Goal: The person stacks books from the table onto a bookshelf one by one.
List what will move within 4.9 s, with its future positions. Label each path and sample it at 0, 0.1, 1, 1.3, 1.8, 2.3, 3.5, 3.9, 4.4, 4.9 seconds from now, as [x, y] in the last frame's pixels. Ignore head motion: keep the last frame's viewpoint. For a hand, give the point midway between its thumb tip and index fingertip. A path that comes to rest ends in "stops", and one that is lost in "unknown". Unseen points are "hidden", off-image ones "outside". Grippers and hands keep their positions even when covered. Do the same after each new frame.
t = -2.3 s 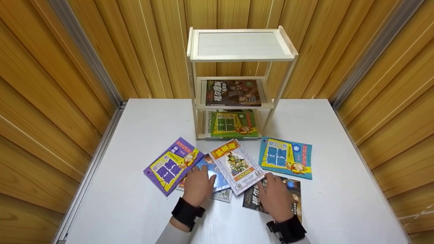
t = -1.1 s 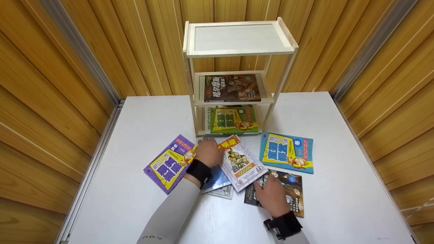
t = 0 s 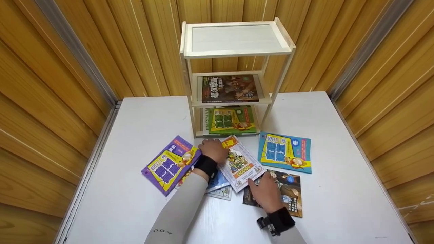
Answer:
white book with yellow and red title: [237, 163] [237, 162] [239, 164] [242, 167] [237, 173] [229, 178] [234, 168] stops
left hand: [226, 149] [226, 149] [227, 150] [223, 152] [215, 164] [209, 176] [213, 168] stops
right hand: [262, 178] [261, 179] [263, 174] [269, 170] [261, 169] [255, 170] [258, 160] stops

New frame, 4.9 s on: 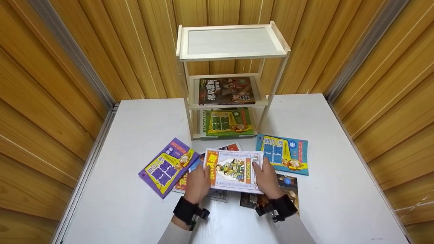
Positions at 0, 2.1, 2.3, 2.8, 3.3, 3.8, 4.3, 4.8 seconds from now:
white book with yellow and red title: [233, 170] [226, 121] stops
left hand: [211, 170] [208, 115] [211, 115] [216, 117] [220, 135] [215, 156] [209, 172] [206, 182]
right hand: [258, 160] [246, 114] [246, 114] [246, 117] [249, 132] [257, 150] [251, 165] [249, 172]

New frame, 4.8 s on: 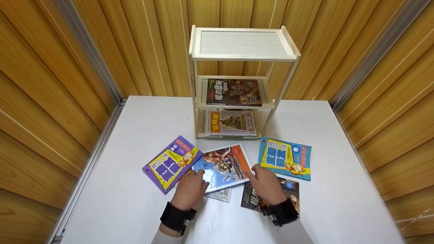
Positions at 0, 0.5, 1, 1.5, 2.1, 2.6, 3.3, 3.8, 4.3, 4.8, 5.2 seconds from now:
blue and orange book: [220, 167] [220, 167] [219, 167] [220, 167] [227, 170] [231, 174] [231, 175] [234, 174] [237, 160] [237, 153] [240, 133]
left hand: [209, 180] [204, 179] [205, 175] [203, 174] [203, 172] [209, 176] [209, 175] [212, 173] [212, 160] [210, 153] [213, 133]
right hand: [252, 174] [254, 170] [248, 172] [249, 170] [258, 167] [262, 174] [263, 177] [266, 178] [270, 166] [271, 159] [275, 140]

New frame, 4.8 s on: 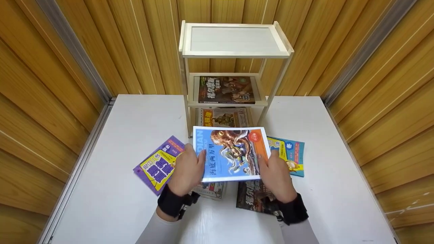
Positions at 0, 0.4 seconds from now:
blue and orange book: [231, 153] [234, 132]
left hand: [203, 153] [206, 132]
right hand: [266, 157] [269, 138]

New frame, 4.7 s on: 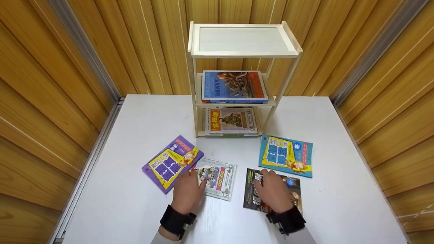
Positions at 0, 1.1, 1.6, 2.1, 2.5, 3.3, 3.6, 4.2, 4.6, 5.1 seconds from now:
purple and yellow workbook: [172, 163] [172, 163] [172, 161] [173, 160] [175, 158] [200, 155] [224, 160] [240, 169] stops
left hand: [205, 180] [159, 185] [169, 185] [165, 183] [161, 181] [182, 168] [204, 164] [221, 172] [221, 175] [220, 176]
right hand: [261, 179] [203, 155] [197, 156] [199, 154] [202, 150] [229, 157] [251, 168] [267, 177] stops

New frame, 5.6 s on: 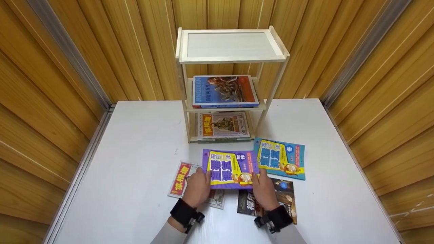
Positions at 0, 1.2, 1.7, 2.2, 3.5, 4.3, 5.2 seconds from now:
purple and yellow workbook: [231, 169] [225, 122] stops
left hand: [211, 175] [210, 125] [211, 127] [216, 128] [207, 187] [192, 186] [177, 188]
right hand: [258, 175] [252, 121] [248, 123] [243, 135] [251, 186] [247, 190] [225, 192]

